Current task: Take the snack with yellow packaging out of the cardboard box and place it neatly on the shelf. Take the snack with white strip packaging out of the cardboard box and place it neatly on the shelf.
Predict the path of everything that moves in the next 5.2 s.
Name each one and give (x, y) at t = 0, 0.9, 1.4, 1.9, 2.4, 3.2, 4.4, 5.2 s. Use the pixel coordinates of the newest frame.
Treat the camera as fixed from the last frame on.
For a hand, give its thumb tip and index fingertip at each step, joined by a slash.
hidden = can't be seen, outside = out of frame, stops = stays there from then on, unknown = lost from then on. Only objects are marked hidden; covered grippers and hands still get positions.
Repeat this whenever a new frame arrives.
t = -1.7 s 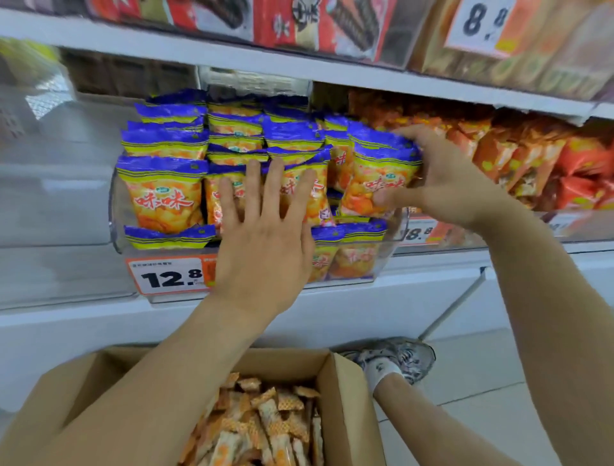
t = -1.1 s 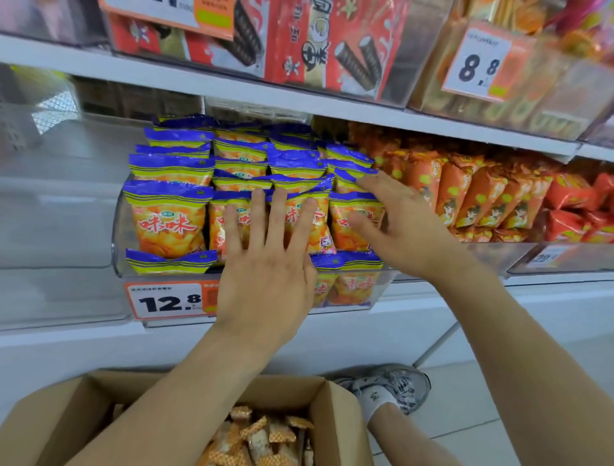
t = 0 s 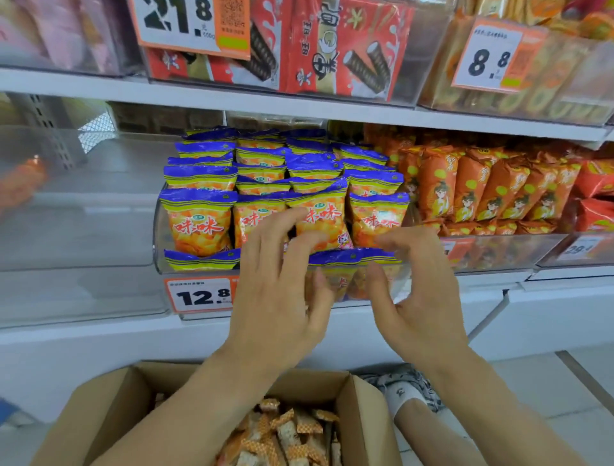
yellow snack bag with blue edges: hidden (172, 425) (220, 433) (305, 302) (298, 227) (292, 231) (296, 218) (296, 218)
left hand: (317, 269)/(319, 234) (169, 454)/(155, 416) (233, 432)/(209, 396) (260, 335)/(241, 293) (240, 303)/(244, 248) (249, 290)/(242, 266) (220, 302)/(228, 293) outside
right hand: (375, 260)/(377, 240) (172, 433)/(191, 408) outside/(239, 402) (306, 327)/(315, 279) (305, 239)/(303, 202) (299, 248)/(299, 211) (295, 281)/(302, 247) outside

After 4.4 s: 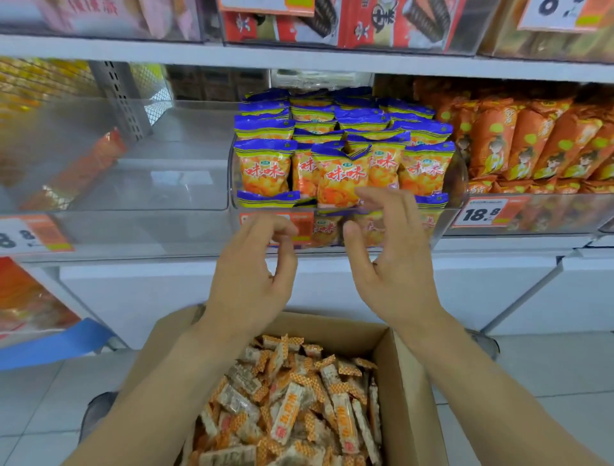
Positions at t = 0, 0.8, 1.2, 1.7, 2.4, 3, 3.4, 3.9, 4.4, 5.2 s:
white snack bar with orange ends: hidden hidden (233, 452) (264, 396) (278, 375) (287, 364) (296, 359) (294, 369) (298, 379) (281, 370)
white snack bar with orange ends: hidden hidden (305, 415) (316, 375) (315, 361) (314, 354) (319, 356) (317, 367) (323, 382) (295, 362)
left hand: (286, 239)/(293, 231) (270, 462)/(272, 427) (258, 409)/(254, 399) (262, 362)/(261, 365) (274, 379)/(278, 341) (280, 375)/(286, 355) (301, 385)/(290, 354) (307, 397)/(295, 362) (294, 375)/(301, 374) (296, 384)/(291, 366)
right hand: (352, 221)/(358, 191) outside/(294, 450) (315, 409)/(331, 390) (325, 374)/(328, 362) (330, 368)/(325, 362) (321, 375)/(329, 354) (314, 381)/(324, 356) (314, 380)/(320, 364) (340, 360)/(338, 345) (312, 374)/(323, 360)

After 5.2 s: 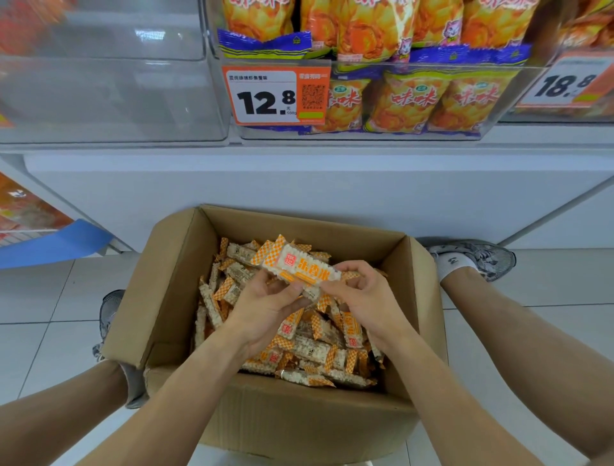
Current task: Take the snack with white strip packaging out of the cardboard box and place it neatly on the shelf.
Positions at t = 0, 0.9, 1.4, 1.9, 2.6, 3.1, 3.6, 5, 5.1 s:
white snack bar with orange ends: (288, 273) (187, 179) outside (66, 4) (72, 4) stops
white snack bar with orange ends: (302, 266) (187, 200) outside (76, 23) (84, 27) (75, 23) stops
left hand: (303, 287)/(298, 270) (166, 180)/(157, 176) outside outside outside outside (240, 300)/(246, 280) (175, 204)/(187, 181) (184, 213)/(199, 183)
right hand: (320, 278)/(333, 265) (200, 213)/(204, 175) outside (86, 22)/(81, 0) (97, 8)/outside outside (308, 289)/(312, 279) (271, 188)/(260, 208) (273, 190)/(258, 204)

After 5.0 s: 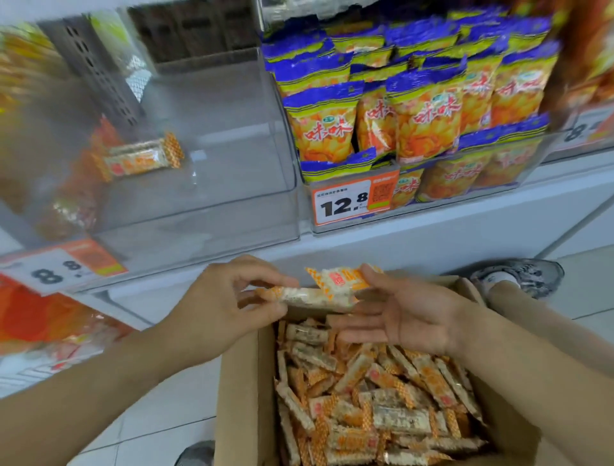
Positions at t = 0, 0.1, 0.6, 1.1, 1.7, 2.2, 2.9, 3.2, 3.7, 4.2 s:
white snack bar with orange ends: (305, 297) (313, 295) (314, 305) (290, 282) (283, 305) (286, 306) (283, 286) (183, 223) (130, 154) (126, 163)
white snack bar with orange ends: (345, 280) (345, 279) (352, 265) (349, 281) (346, 277) (314, 293) (277, 302) (177, 251) (133, 169) (128, 174)
left hand: (285, 310)/(296, 289) (295, 316)/(309, 289) (303, 303)/(304, 291) (274, 284)/(281, 272) (299, 327)/(295, 310) (302, 317)/(303, 303) (277, 297)/(266, 278) (166, 275)/(144, 215) (100, 235)/(97, 228) (97, 233)/(98, 224)
right hand: (356, 272)/(343, 289) (358, 273)/(339, 286) (363, 253)/(353, 270) (364, 274)/(367, 267) (353, 284)/(341, 287) (323, 303)/(323, 299) (302, 329)/(312, 289) (222, 268)/(239, 222) (155, 170)/(152, 146) (147, 172)/(147, 152)

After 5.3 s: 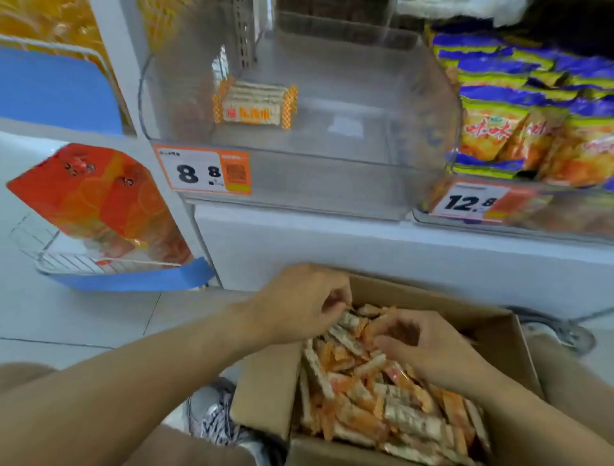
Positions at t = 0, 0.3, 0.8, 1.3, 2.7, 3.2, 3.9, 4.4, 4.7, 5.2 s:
white snack bar with orange ends: hidden hidden (356, 419) (378, 380) (410, 341) (403, 317) (430, 306) (363, 152) (285, 69) (246, 112)
white snack bar with orange ends: hidden hidden hidden (426, 390) (457, 331) (437, 332) (435, 323) (357, 174) (280, 87) (241, 125)
left hand: (345, 300)/(348, 302) (359, 403)/(360, 379) (347, 417)/(355, 399) (369, 368)/(372, 362) (424, 354)/(414, 347) (411, 323)/(403, 322) (406, 307)/(393, 298) (309, 168)/(292, 150) (234, 144)/(221, 144) (239, 154)/(223, 145)
right hand: (372, 343)/(372, 344) (399, 406)/(403, 395) (413, 443)/(402, 420) (412, 368)/(413, 350) (451, 335)/(476, 319) (455, 330)/(460, 322) (455, 332)/(453, 318) (384, 199)/(399, 176) (308, 106)/(315, 77) (263, 132)/(261, 112)

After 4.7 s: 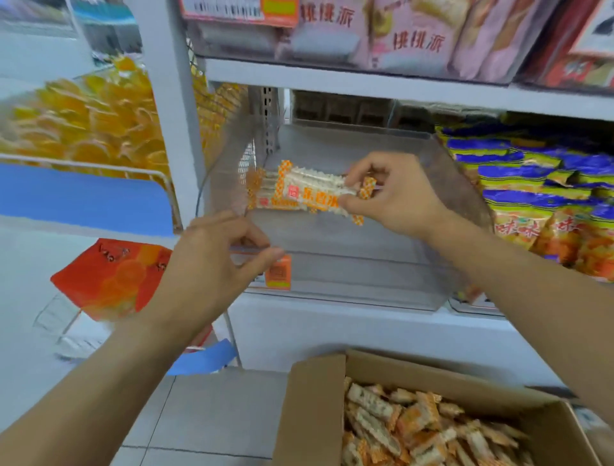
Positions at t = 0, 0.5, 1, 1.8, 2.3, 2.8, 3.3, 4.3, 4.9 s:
white snack bar with orange ends: (324, 181) (280, 203) (280, 201) (281, 223) (280, 206) stops
white snack bar with orange ends: (321, 197) (276, 216) (277, 213) (279, 237) (277, 217) stops
left hand: (282, 251)/(267, 249) (283, 257)/(268, 247) (281, 256)/(267, 247) (280, 258)/(269, 246) (277, 255)/(268, 247) (275, 259)/(268, 244) (373, 394)/(378, 392) outside (409, 445)/(408, 464)
right hand: (341, 205)/(349, 184) (293, 219)/(291, 200) (291, 220)/(293, 196) (304, 248)/(300, 223) (303, 211)/(307, 211) (310, 205)/(319, 197) (458, 345)/(454, 347) outside (513, 457)/(508, 424)

